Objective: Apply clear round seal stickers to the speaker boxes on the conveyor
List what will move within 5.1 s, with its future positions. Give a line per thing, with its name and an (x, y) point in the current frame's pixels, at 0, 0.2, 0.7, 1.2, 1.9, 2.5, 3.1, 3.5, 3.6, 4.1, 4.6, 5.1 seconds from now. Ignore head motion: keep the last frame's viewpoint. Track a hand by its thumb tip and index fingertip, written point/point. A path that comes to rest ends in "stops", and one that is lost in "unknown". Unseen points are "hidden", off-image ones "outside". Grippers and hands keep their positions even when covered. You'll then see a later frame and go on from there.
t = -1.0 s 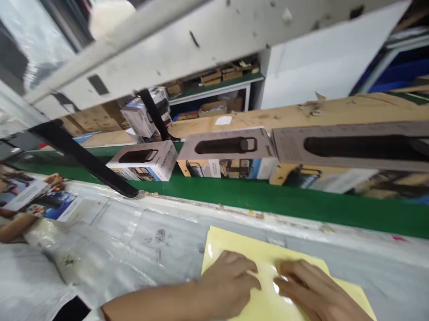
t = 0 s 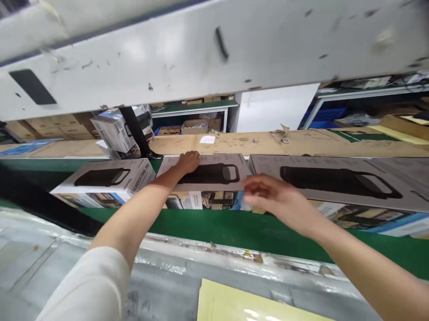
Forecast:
speaker box: (202, 183) (205, 195) (201, 197) (202, 200) (189, 210) stops
clear round seal sticker: (229, 181) (206, 156) (195, 160) (192, 163) hidden hidden hidden hidden hidden hidden hidden hidden
left hand: (198, 156)/(199, 158) (193, 162)/(196, 163) (190, 163)/(191, 164) (188, 163)/(191, 160) (229, 215)/(227, 205) outside outside outside outside outside outside outside
right hand: (240, 195)/(240, 187) (205, 163)/(206, 155) (196, 161)/(195, 155) (190, 170)/(190, 152) outside outside outside outside outside outside outside outside

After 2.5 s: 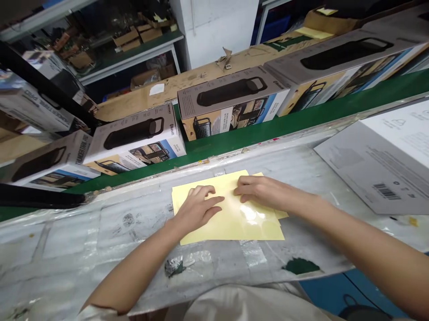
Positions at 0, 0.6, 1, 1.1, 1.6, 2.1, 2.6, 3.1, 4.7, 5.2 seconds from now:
left hand: (220, 208)/(224, 201) (220, 208)/(224, 201) (220, 208)/(224, 201) (220, 208)/(224, 200) (220, 207)/(224, 200) (220, 209)/(226, 204) (220, 210)/(226, 203) (219, 210)/(226, 202) (224, 212)/(229, 208) (222, 211)/(226, 204)
right hand: (239, 194)/(238, 200) (239, 195)/(239, 199) (240, 195)/(239, 199) (239, 194)/(239, 199) (261, 187)/(254, 192) (240, 191)/(242, 198) (242, 191)/(237, 197) (241, 193)/(238, 200) unknown

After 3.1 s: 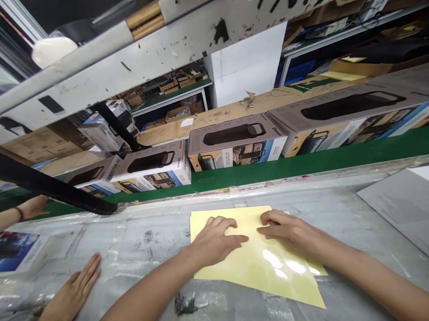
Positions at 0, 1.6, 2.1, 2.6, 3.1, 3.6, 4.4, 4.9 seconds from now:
speaker box: (153, 168) (153, 168) (153, 168) (153, 168) (153, 168) (135, 168) (132, 170) (127, 170)
speaker box: (236, 143) (236, 143) (236, 143) (236, 143) (236, 143) (236, 143) (199, 144) (194, 142)
clear round seal sticker: hidden hidden hidden hidden hidden (173, 153) (162, 148) (157, 146)
left hand: (239, 245)/(247, 239) (245, 249)/(251, 246) (243, 247)/(247, 241) (235, 240)/(248, 237) (180, 167)/(170, 154) (160, 165)/(156, 157) (194, 159)/(188, 151) (155, 159)/(150, 153)

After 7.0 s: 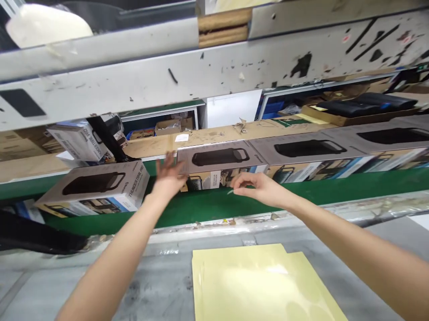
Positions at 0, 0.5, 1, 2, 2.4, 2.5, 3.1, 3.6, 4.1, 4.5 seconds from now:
speaker box: (221, 166) (223, 164) (216, 166) (227, 189) stops
clear round seal sticker: (231, 192) (215, 174) hidden hidden hidden hidden hidden hidden hidden hidden
left hand: (184, 175)/(184, 164) (210, 176)/(213, 167) (209, 177)/(210, 167) (269, 289)/(273, 270) (271, 297)/(274, 281) (272, 298)/(273, 281) (254, 286)/(289, 305) (259, 291)/(287, 306) (261, 292)/(289, 306) (256, 289)/(291, 305)
right hand: (230, 191)/(234, 192) (224, 174)/(213, 167) (221, 175)/(214, 160) (302, 315)/(286, 310) (303, 316)/(285, 309) (306, 320)/(284, 309) outside/(340, 319) outside outside outside/(373, 320)

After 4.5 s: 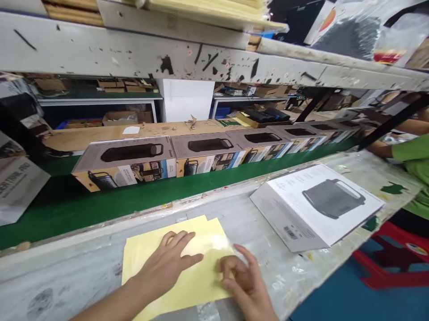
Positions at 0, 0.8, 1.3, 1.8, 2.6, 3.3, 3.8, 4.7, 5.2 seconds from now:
speaker box: (127, 163) (89, 172) (67, 181) (80, 178) (100, 175) (112, 174) (110, 176) (94, 175) (91, 177)
clear round seal sticker: hidden hidden hidden hidden (93, 142) (101, 149) (95, 147) (83, 144) hidden
left hand: (180, 254)/(203, 256) (79, 177)/(82, 175) (67, 183)/(73, 175) (63, 184)/(70, 175) unknown
right hand: (231, 272)/(235, 245) (91, 169)/(99, 143) (56, 174)/(39, 158) (62, 171)/(46, 153) (93, 144)/(93, 140) (102, 151)/(99, 144) (102, 152)/(97, 141) (81, 144)/(82, 130) (88, 137)/(90, 128)

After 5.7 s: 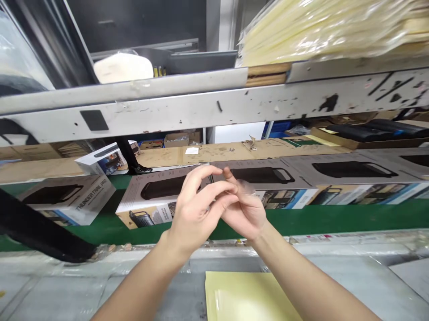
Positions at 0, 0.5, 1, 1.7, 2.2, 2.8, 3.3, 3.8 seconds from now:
clear round seal sticker: hidden hidden hidden hidden (242, 221) (212, 207) (185, 205) hidden
left hand: (233, 195)/(239, 190) (247, 214)/(252, 210) (229, 205)/(245, 210) (240, 212)/(237, 213) (246, 227)/(247, 224) (200, 204)/(197, 210) (184, 199)/(182, 204) outside
right hand: (234, 191)/(226, 171) (242, 206)/(238, 178) (229, 211)/(230, 181) (237, 206)/(241, 178) (244, 208)/(247, 180) (217, 203)/(223, 178) (186, 201)/(194, 184) (302, 319)/(291, 303)

